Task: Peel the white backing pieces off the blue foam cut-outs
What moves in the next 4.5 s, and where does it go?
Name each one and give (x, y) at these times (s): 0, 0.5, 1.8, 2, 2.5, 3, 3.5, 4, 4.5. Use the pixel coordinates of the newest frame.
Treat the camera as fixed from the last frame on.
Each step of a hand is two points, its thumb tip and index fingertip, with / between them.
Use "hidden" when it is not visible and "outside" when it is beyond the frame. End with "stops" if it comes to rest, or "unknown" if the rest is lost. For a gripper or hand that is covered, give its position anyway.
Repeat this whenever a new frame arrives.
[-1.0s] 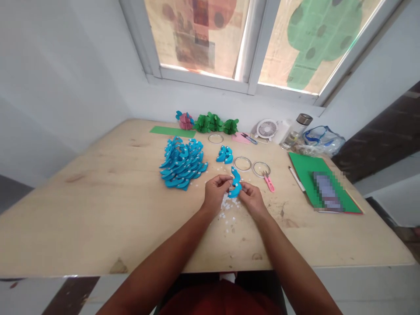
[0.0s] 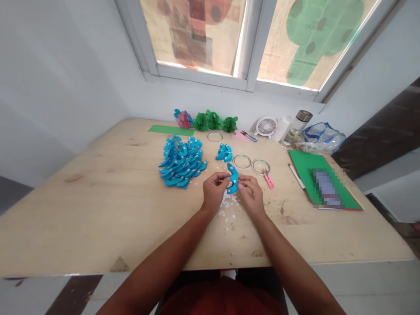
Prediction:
left hand: (231, 178)/(230, 177) (232, 179)/(232, 178) (234, 181)/(233, 179) (235, 183)/(235, 180) (234, 185)/(238, 182) (235, 183)/(236, 181) (236, 183)/(236, 181) (239, 188)/(239, 181) (239, 188)/(238, 181)

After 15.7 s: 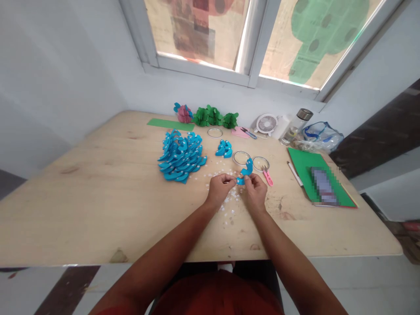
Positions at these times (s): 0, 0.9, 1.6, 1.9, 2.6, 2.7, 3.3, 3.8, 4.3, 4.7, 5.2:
blue foam cut-out: (246, 172) (245, 173) (246, 172) (248, 172) (248, 173) (248, 172) (243, 175) (239, 178) (234, 181) stops
left hand: (236, 181)/(236, 183) (236, 182)/(236, 183) (237, 182)/(235, 182) (238, 182)/(234, 181) (242, 187)/(244, 179) (242, 186)/(244, 179) (236, 178)/(235, 172) (238, 182)/(237, 177) (234, 175)/(230, 173) (230, 173)/(229, 171) (230, 172)/(228, 170)
right hand: (246, 177)/(244, 176) (246, 178)/(244, 176) (248, 177)/(245, 177) (249, 176)/(246, 177) (250, 175)/(247, 177) (249, 176)/(246, 177) (244, 178)/(242, 180) (240, 182)/(238, 185) (236, 184)/(234, 188) stops

